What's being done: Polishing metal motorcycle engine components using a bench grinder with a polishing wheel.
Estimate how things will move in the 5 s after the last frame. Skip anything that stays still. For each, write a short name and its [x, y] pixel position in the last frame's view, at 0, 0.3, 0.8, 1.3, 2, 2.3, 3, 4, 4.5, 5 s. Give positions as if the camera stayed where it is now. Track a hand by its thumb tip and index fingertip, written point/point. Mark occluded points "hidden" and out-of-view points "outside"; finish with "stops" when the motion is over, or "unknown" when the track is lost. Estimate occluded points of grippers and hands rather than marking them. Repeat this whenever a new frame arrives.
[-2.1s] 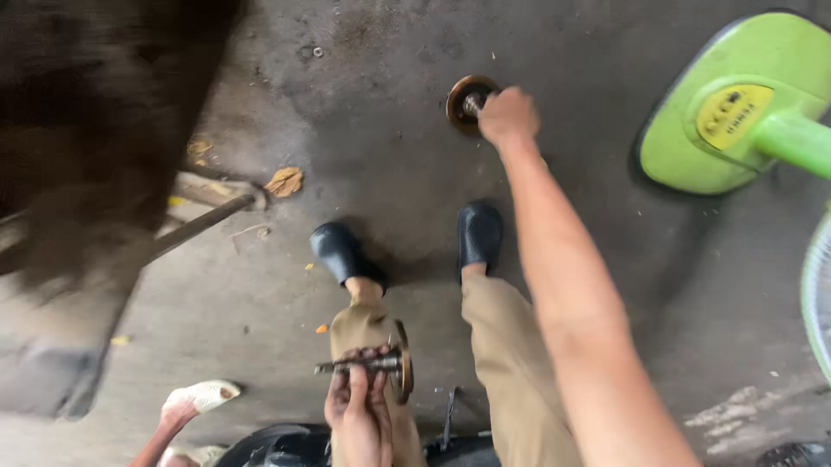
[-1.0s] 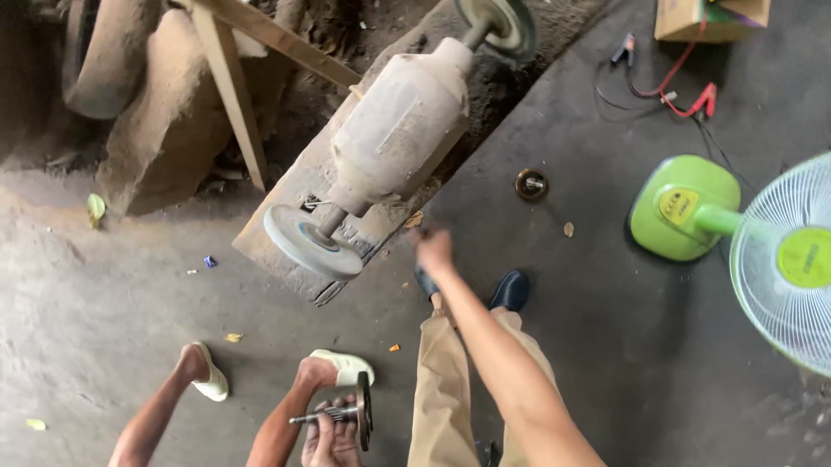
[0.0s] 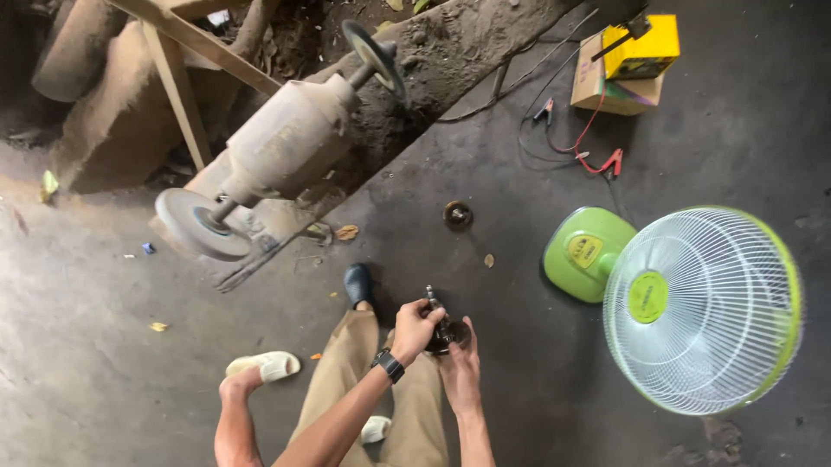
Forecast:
metal crankshaft half with splined shaft: [447, 332] [472, 328] [448, 239] [435, 123] [434, 117] [428, 148] [428, 115] [436, 139] [430, 156] [432, 148]
left hand: [441, 308]/[441, 307] [470, 307]/[469, 308] [426, 245]/[415, 217] [411, 138]/[412, 138] [413, 137]/[402, 117] [400, 163]/[403, 143] [408, 129]/[410, 124] [408, 151]/[412, 144] [409, 170]/[406, 138] [407, 160]/[408, 144]
right hand: [453, 344]/[462, 317] [481, 337]/[486, 314] [473, 229]/[451, 233] [449, 103]/[432, 115] [453, 91]/[439, 112] [446, 130]/[436, 142] [445, 93]/[428, 104] [454, 122]/[445, 132] [455, 140]/[443, 154] [455, 132]/[441, 143]

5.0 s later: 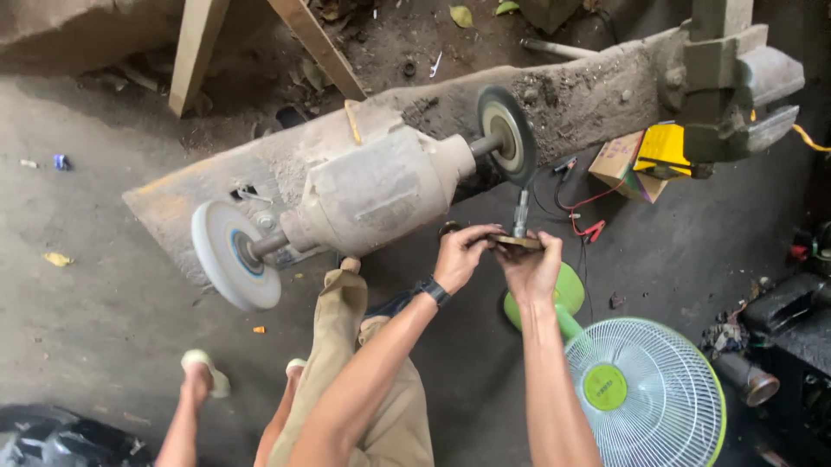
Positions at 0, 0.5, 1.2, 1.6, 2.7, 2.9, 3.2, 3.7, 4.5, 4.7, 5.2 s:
metal crankshaft half with splined shaft: [517, 237] [519, 235] [519, 251] [518, 202] [524, 205] [516, 239] [518, 270] [526, 220] [527, 201] [518, 259] [538, 318]
left hand: [487, 239]/[497, 225] [496, 246]/[485, 212] [486, 255]/[498, 238] [493, 199]/[489, 195] [493, 209]/[494, 201] [486, 245]/[497, 229] [508, 286]/[520, 267] [490, 220]/[493, 210] [499, 202]/[501, 195] [489, 269]/[489, 249] [517, 326]/[512, 318]
right hand: [545, 231]/[523, 231] [553, 226]/[530, 232] [550, 244]/[527, 245] [551, 183]/[521, 185] [554, 194]/[534, 200] [547, 233]/[531, 236] [546, 266]/[525, 263] [557, 212]/[531, 212] [556, 192]/[534, 192] [549, 245]/[530, 243] [562, 333]/[558, 296]

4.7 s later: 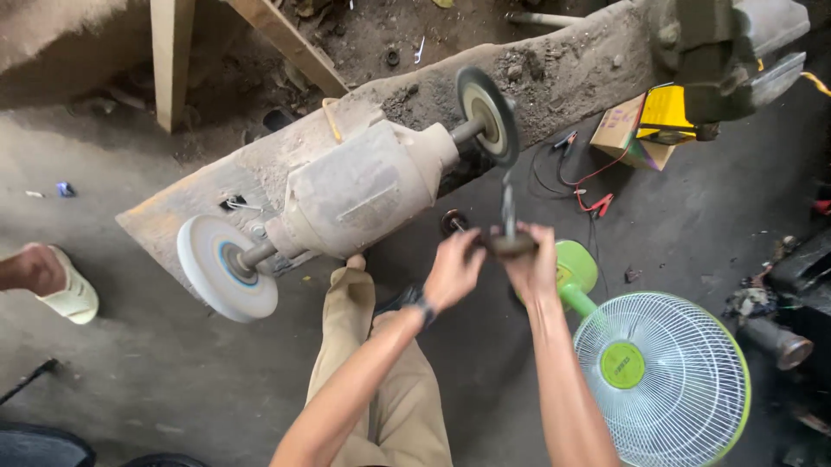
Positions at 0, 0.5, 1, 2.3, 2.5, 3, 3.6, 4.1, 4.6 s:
metal crankshaft half with splined shaft: [509, 241] [534, 299] [531, 177] [536, 160] [535, 157] [535, 163] [531, 162] [509, 262] [503, 192]
left hand: [479, 254]/[479, 233] [513, 309]/[508, 302] [505, 194]/[506, 186] [507, 186]/[501, 181] [512, 174]/[499, 172] [501, 183]/[497, 180] [511, 178]/[496, 180] [480, 245]/[478, 259] [494, 193]/[489, 187]
right hand: [539, 224]/[521, 224] [559, 312]/[555, 275] [544, 178]/[548, 171] [540, 168]/[544, 160] [518, 182]/[524, 158] [533, 184]/[543, 183] [520, 181]/[529, 152] [517, 275]/[511, 259] [507, 196]/[500, 208]

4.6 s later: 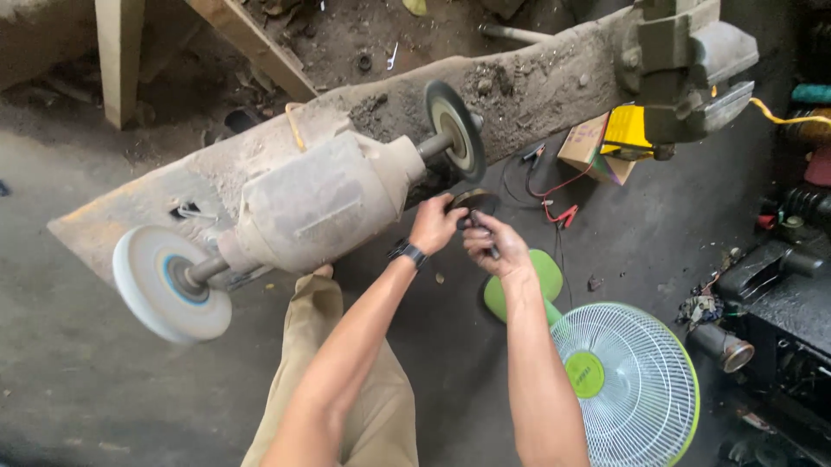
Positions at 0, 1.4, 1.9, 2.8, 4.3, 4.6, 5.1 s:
metal crankshaft half with splined shaft: [474, 210] [468, 205] [499, 204] [455, 199] [501, 211] [506, 244] [498, 195]
left hand: [465, 210]/[460, 204] [460, 215]/[454, 216] [478, 209]/[477, 201] [446, 220]/[446, 222] [469, 230]/[483, 226] [466, 229]/[476, 230] [464, 201]/[472, 200]
right hand: [477, 214]/[471, 226] [476, 197]/[483, 207] [501, 203]/[498, 213] [451, 214]/[449, 227] [490, 230]/[499, 208] [522, 262]/[511, 242] [475, 205]/[480, 193]

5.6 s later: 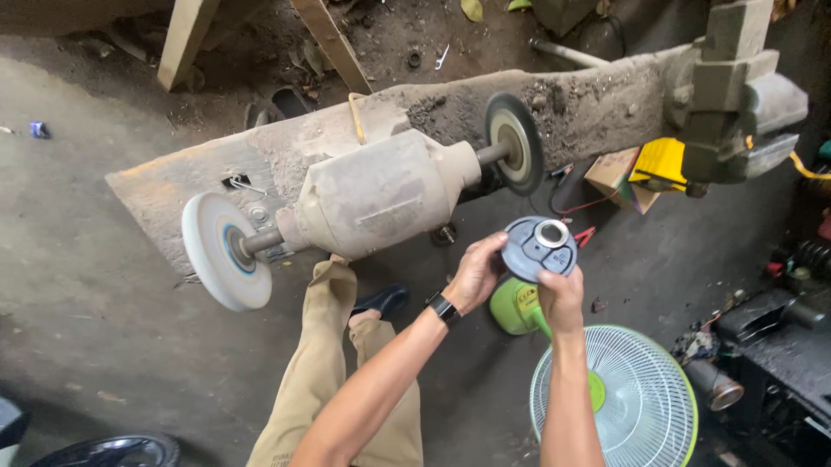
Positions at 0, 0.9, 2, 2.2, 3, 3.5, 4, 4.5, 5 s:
metal crankshaft half with splined shaft: [538, 249] [512, 209] [525, 206] [530, 216] [531, 227] [526, 215] [523, 213] [511, 212] [517, 278]
left hand: [501, 236]/[514, 238] [509, 206]/[503, 196] [522, 218]/[521, 202] [521, 240]/[526, 219] [495, 210]/[511, 216] [489, 209]/[502, 210] [486, 213]/[503, 214] [484, 216]/[493, 215] [479, 274]/[483, 274]
right hand: [545, 271]/[539, 240] [541, 214]/[511, 199] [544, 204]/[532, 190] [558, 225]/[539, 206] [565, 237]/[540, 217] [515, 228]/[521, 210] [511, 229]/[522, 209] [508, 226]/[507, 210] [500, 291]/[502, 277]

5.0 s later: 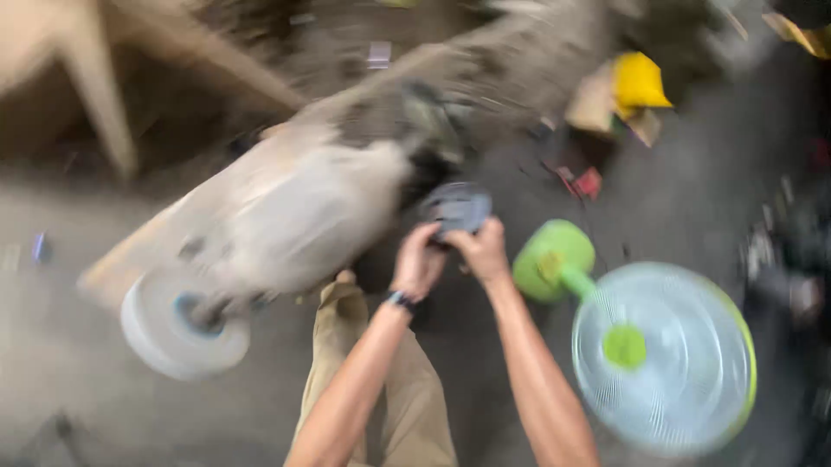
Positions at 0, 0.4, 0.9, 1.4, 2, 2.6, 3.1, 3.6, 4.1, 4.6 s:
metal crankshaft half with splined shaft: [456, 211] [413, 310] [447, 331] [436, 259] [425, 223] stops
brownish metal crankshaft half: [418, 208] [418, 208] [418, 208] [418, 208] [388, 275] [441, 347] [394, 159] [410, 230] [413, 163] [417, 228]
left hand: [432, 228]/[438, 225] [386, 301]/[402, 299] [428, 328]/[428, 340] [408, 224]/[407, 202] [378, 262]/[374, 267] [438, 329]/[428, 324] [381, 181]/[376, 171] [385, 244]/[388, 223] [387, 179]/[386, 171] [394, 252]/[404, 225]
right hand: [451, 232]/[447, 218] [427, 346]/[441, 334] [450, 341]/[448, 343] [435, 262]/[429, 272] [431, 261]/[419, 267] [457, 338]/[442, 330] [423, 134]/[399, 150] [436, 208]/[412, 217] [429, 139]/[408, 149] [456, 209]/[428, 216]

